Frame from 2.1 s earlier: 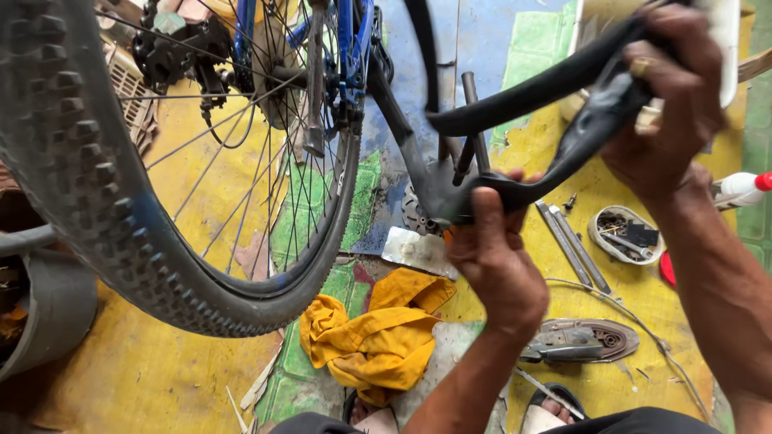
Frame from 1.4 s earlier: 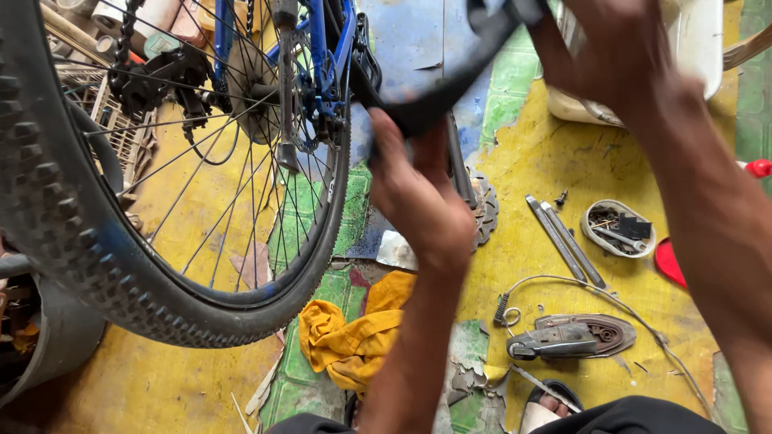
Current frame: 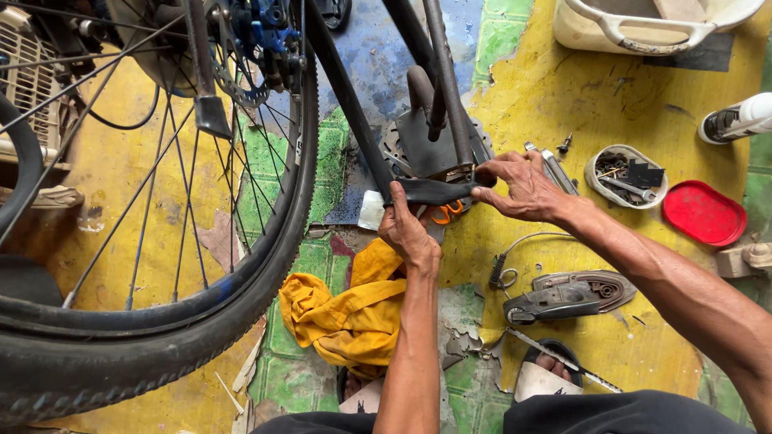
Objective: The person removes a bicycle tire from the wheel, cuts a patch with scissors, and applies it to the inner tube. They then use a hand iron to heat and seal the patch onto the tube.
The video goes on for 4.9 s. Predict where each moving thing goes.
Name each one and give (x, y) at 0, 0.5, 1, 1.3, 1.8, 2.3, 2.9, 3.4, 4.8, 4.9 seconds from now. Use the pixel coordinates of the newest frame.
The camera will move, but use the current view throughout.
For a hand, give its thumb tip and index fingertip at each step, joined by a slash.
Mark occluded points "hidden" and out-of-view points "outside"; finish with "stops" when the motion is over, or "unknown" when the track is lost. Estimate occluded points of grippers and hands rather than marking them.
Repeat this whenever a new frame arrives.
black bicycle inner tube: (434, 190) (438, 170) (424, 167) (428, 165) (425, 162) (420, 162) (420, 163) (420, 160) (423, 165) (428, 160)
left hand: (394, 186)/(413, 194) (396, 167)/(409, 198) (391, 177)/(399, 200) (402, 173)/(398, 181) (401, 171)/(398, 178) (391, 172)/(380, 174) (394, 174)/(382, 178) (398, 174)/(389, 174) stops
right hand: (471, 196)/(475, 175) (475, 162)/(489, 149) (469, 148)/(478, 130) (471, 146)/(476, 126) (468, 137)/(471, 110) (466, 141)/(471, 121) (482, 140)/(492, 116) (469, 140)/(474, 122) (413, 112)/(461, 118) (463, 56)/(502, 90)

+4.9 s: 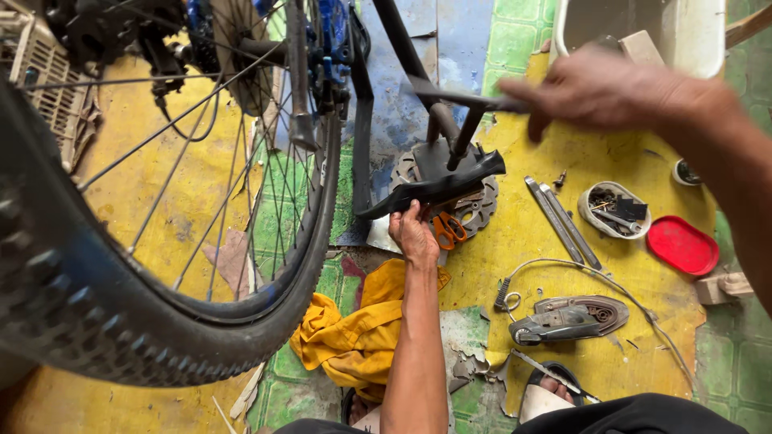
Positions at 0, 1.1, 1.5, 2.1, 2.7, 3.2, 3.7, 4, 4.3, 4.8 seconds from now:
yellow cloth rag: (350, 332) (350, 332) (363, 330) (378, 316) (357, 347) (370, 347) stops
orange-handled scissors: (445, 225) (445, 225) (445, 225) (445, 225) (445, 225) (478, 234) (496, 230) (495, 230) (511, 241) (671, 209)
thin silver metal sheet: (386, 235) (386, 235) (386, 235) (386, 235) (386, 235) (426, 242) stops
left hand: (415, 198)/(406, 197) (369, 282)/(359, 278) (357, 336)/(354, 321) (351, 324)/(361, 318) (373, 294)/(345, 284) (408, 244)/(398, 247) (415, 245)/(395, 242) (456, 247)/(440, 239) (471, 250)/(460, 242) (485, 252)/(478, 244)
right hand: (495, 96)/(520, 127) (426, 311)/(411, 282) (363, 322)/(350, 318) (402, 362)/(377, 346) (455, 228)/(468, 212) (496, 240)/(503, 229) (518, 248)/(515, 233) (520, 248)/(519, 228) (537, 248)/(532, 239) (646, 225)/(665, 221)

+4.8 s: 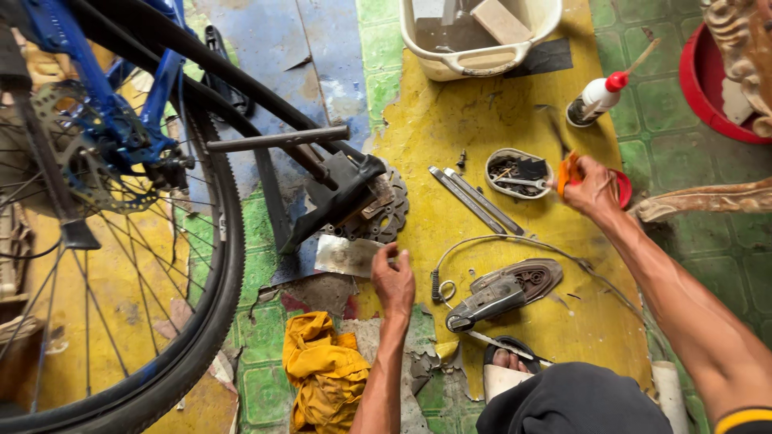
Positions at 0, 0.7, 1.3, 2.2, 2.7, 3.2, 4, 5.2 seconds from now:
orange-handled scissors: (564, 159) (533, 149) (500, 208) (478, 264) (470, 279) stops
notched black rubber patch sheet: (531, 170) (531, 170) (459, 232) (410, 234) (412, 231) (420, 233) (422, 234) (426, 240)
left hand: (403, 254)/(397, 247) (422, 259)/(416, 251) (450, 245)/(456, 238) (407, 240)/(409, 236) (412, 243)/(410, 238) (419, 245)/(419, 236) (423, 248)/(420, 241) (426, 254)/(425, 244)
right hand: (547, 182)/(566, 172) (532, 159)/(548, 155) (479, 241)/(485, 228) (476, 288)/(482, 279) (475, 307)/(478, 296) (473, 307)/(481, 297) (473, 306)/(482, 298) (474, 308)/(485, 303)

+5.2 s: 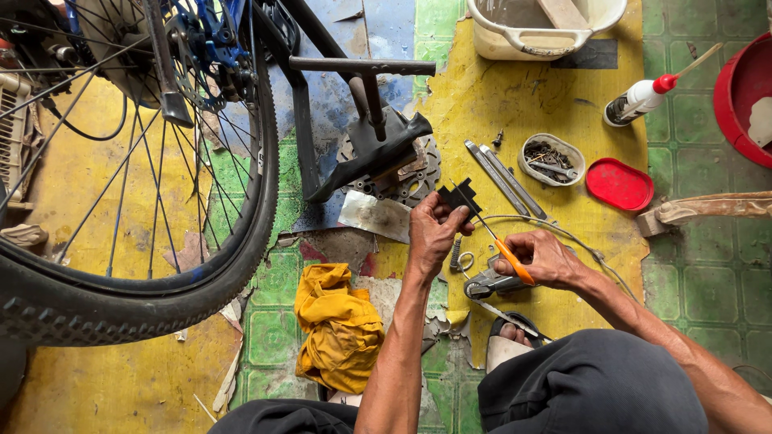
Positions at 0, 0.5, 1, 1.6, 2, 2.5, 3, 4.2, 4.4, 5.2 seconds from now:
notched black rubber patch sheet: (460, 199) (461, 200) (467, 186) (470, 194) (479, 198) (479, 197) (488, 199) (485, 204) (487, 206) (480, 203)
left hand: (465, 207)/(464, 198) (467, 209)/(466, 202) (467, 204)/(465, 203) (454, 201)/(458, 205) (461, 204)/(464, 201) (466, 213)/(456, 199) (460, 211)/(455, 198) (469, 213)/(472, 224) (470, 216)/(472, 230) (461, 215)/(466, 223)

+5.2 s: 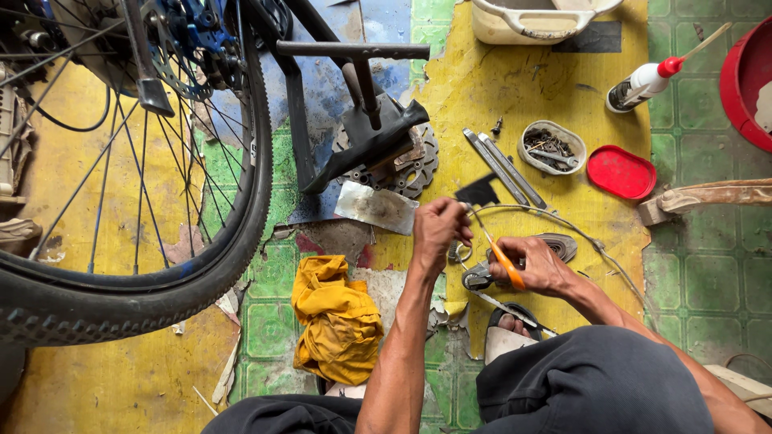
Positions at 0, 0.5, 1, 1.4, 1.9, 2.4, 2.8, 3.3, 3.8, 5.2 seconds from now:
orange-handled scissors: (495, 247) (562, 190) (574, 142) (578, 148) (578, 148) (578, 148) (568, 135) (565, 142) (571, 149) (571, 149)
notched black rubber patch sheet: (478, 192) (448, 179) (466, 183) (468, 184) (470, 190) (460, 195) (497, 172) (545, 142) stops
small cut black rubber patch: hidden hidden hidden hidden hidden hidden (459, 223) (452, 219) (450, 178) (460, 188)
left hand: (458, 203)/(463, 212) (438, 195)/(444, 203) (458, 200)/(462, 207) (464, 202)/(471, 210) (466, 198)/(471, 209) (456, 204)/(460, 212) (478, 210)/(474, 207) (467, 206)/(466, 204) (439, 175)/(446, 172) (453, 186)/(457, 178)
right hand: (492, 271)/(498, 267) (561, 202)/(565, 195) (541, 163)/(547, 158) (476, 204)/(473, 201) (480, 208)/(481, 214) (491, 207)/(489, 211) (551, 147)/(554, 146) (552, 125)/(557, 122) (463, 176)/(455, 174) (465, 188)/(465, 183)

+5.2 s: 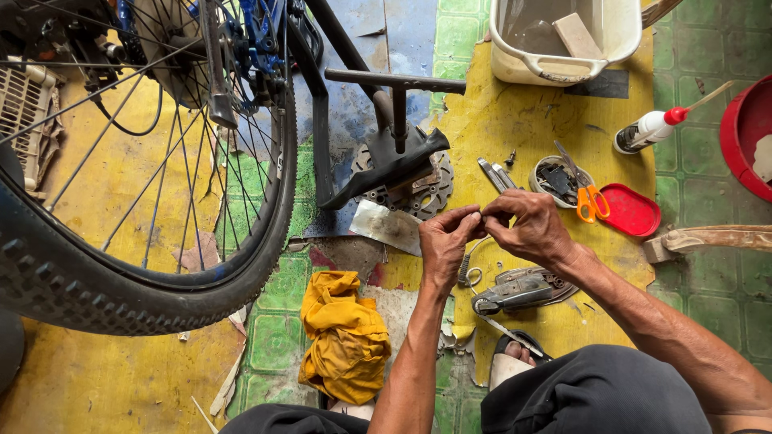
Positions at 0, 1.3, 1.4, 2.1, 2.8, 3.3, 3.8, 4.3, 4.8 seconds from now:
small cut black rubber patch: (481, 217) (487, 223) (488, 222) (494, 223) (485, 219) (465, 201) (458, 195) (452, 195) hidden
left hand: (475, 215)/(478, 208) (480, 219)/(484, 212) (480, 219)/(484, 212) (487, 222)/(490, 215) (477, 219)/(481, 213) (456, 198)/(452, 195) (450, 194)/(440, 193) (446, 193)/(437, 193) (404, 176)/(391, 161)
right hand: (487, 217)/(487, 213) (493, 221)/(497, 217) (494, 222)/(497, 218) (494, 225)/(506, 223) (491, 218)/(498, 217) (494, 202)/(498, 203) (468, 198)/(459, 193) (461, 196)/(454, 193) (425, 144)/(422, 138)

